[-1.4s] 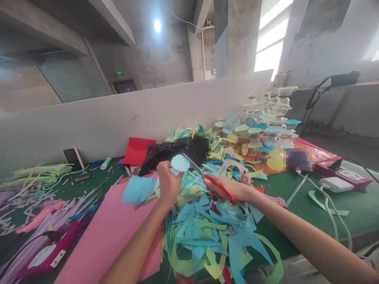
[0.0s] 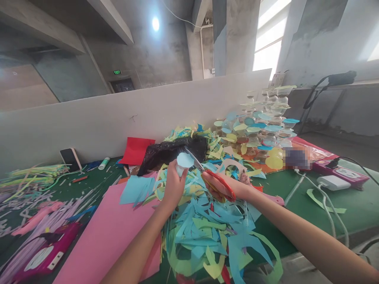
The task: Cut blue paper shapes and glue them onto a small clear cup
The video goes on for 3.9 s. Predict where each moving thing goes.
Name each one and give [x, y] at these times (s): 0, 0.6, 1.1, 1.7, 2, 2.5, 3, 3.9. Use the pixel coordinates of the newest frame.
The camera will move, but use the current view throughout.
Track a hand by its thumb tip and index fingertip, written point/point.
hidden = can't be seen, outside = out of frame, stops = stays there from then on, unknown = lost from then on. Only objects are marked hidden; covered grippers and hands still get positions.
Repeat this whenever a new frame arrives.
scissors with red and yellow handles: [207, 174] [208, 170] [211, 188] stops
small clear cup with blue paper top: [184, 163] [182, 163] [182, 161] [195, 168] [196, 169] [197, 170] [197, 170] [199, 172]
left hand: [187, 168]/[180, 159] [188, 168]/[180, 161] [187, 167]/[184, 167] [197, 175]/[196, 171] [198, 177]/[196, 174] [200, 177]/[198, 174] stops
right hand: [202, 172]/[214, 191] [203, 175]/[215, 180] [209, 171]/[211, 177] [206, 170]/[200, 163] [205, 172]/[198, 167] [206, 171]/[202, 169] [206, 170]/[205, 170] [201, 188]/[198, 161]

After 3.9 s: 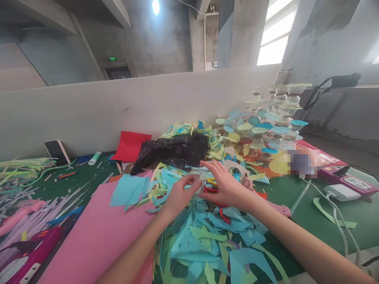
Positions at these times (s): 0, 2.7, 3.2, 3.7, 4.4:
small clear cup with blue paper top: [198, 175] [225, 115] stops
right hand: [200, 194]/[199, 164] [213, 101]/[220, 111] [194, 200]/[203, 196] unknown

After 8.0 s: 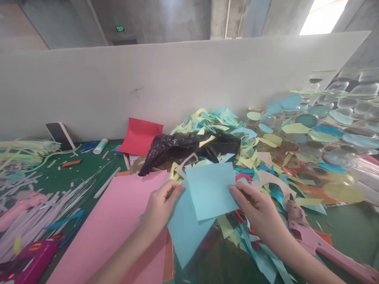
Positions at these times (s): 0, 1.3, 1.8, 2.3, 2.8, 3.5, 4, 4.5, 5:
light blue paper sheet: [212, 189] [210, 218] [212, 223] [214, 225] [214, 225] [217, 215] [212, 201] [222, 210] [214, 202]
light blue paper sheet: [187, 229] [189, 203] stops
left hand: [182, 185]/[177, 199] [203, 211]/[207, 216] [213, 219]/[209, 230] [210, 217]/[199, 233] [209, 218]/[198, 234] [210, 220]/[198, 236] [205, 209]/[190, 229] [214, 220]/[206, 240] [209, 212]/[193, 231]
right hand: [230, 188]/[237, 204] [221, 212]/[214, 212] [220, 211]/[221, 215] [219, 210]/[220, 217] [219, 209]/[220, 217] [227, 202]/[228, 210] [226, 210]/[225, 194] [214, 235]/[205, 227] [237, 192]/[240, 213]

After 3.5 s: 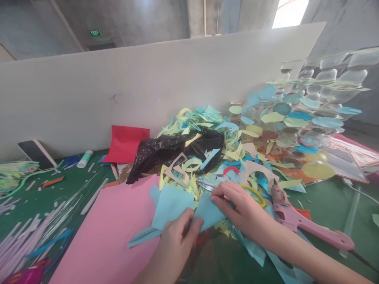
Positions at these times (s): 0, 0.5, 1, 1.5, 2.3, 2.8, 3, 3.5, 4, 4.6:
light blue paper sheet: [207, 211] [200, 198] [211, 206] [202, 200] [209, 197] [210, 200] [211, 200] [210, 224] [203, 211] [203, 207]
left hand: [201, 218]/[190, 235] [192, 208]/[180, 230] [200, 218]/[196, 238] [195, 210]/[184, 232] [209, 222]/[202, 232] [212, 225]/[209, 225] [212, 227]/[207, 235] [196, 210]/[194, 214] [191, 203]/[190, 210] [200, 210]/[202, 213]
right hand: [214, 198]/[215, 205] [212, 206]/[212, 190] [201, 232]/[193, 226] [220, 187]/[227, 206] [232, 171]/[245, 192] [205, 213]/[213, 232] [215, 192]/[237, 212] [212, 197]/[236, 211] [216, 208]/[202, 206] [212, 212]/[204, 209]

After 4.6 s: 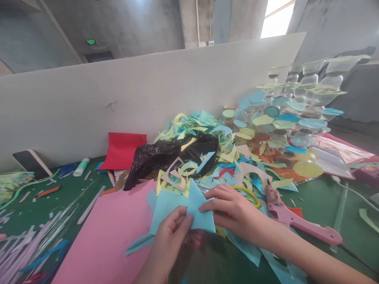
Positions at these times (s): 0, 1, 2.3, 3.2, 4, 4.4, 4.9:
light blue paper sheet: [200, 211] [200, 212] [208, 215] [199, 206] [200, 209] [205, 214] [207, 206]
left hand: [196, 214]/[198, 217] [202, 227]/[204, 232] [206, 228]/[203, 248] [194, 219]/[191, 241] [199, 223]/[191, 244] [203, 228]/[196, 249] [208, 210]/[201, 224]
right hand: [208, 215]/[200, 213] [205, 206]/[208, 211] [208, 198]/[214, 205] [204, 210]/[214, 215] [205, 210]/[209, 213] [205, 202]/[222, 211] [208, 194]/[219, 207]

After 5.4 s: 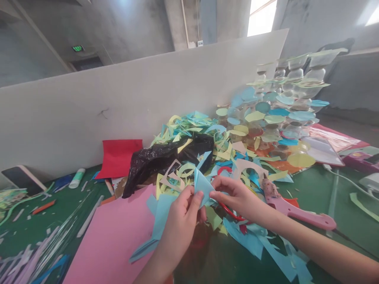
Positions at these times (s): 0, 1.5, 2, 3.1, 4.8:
scissors with red and yellow handles: [225, 199] [225, 199] [225, 199] [225, 199] [220, 181]
light blue paper sheet: [203, 187] [210, 188] [207, 192] [192, 172] [153, 160]
left hand: [203, 191]/[199, 206] [208, 195]/[204, 209] [207, 199]/[205, 204] [196, 189]/[192, 199] [164, 170]/[158, 173]
right hand: [208, 193]/[213, 197] [211, 204]/[215, 225] [214, 200]/[219, 241] [226, 164]/[228, 182] [219, 191]/[222, 183]

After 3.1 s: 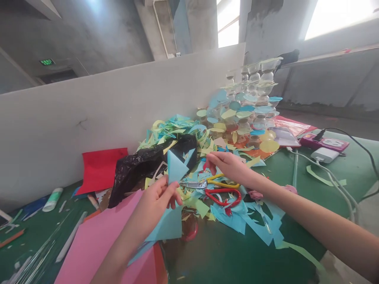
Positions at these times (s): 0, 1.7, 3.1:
scissors with red and yellow handles: [212, 187] [200, 171] [199, 189]
light blue paper sheet: [176, 168] [136, 160] [162, 166]
left hand: [181, 183]/[179, 194] [148, 168]/[143, 173] [171, 175]/[168, 183]
right hand: [206, 157]/[211, 173] [202, 182]/[206, 175] [195, 203]/[204, 193]

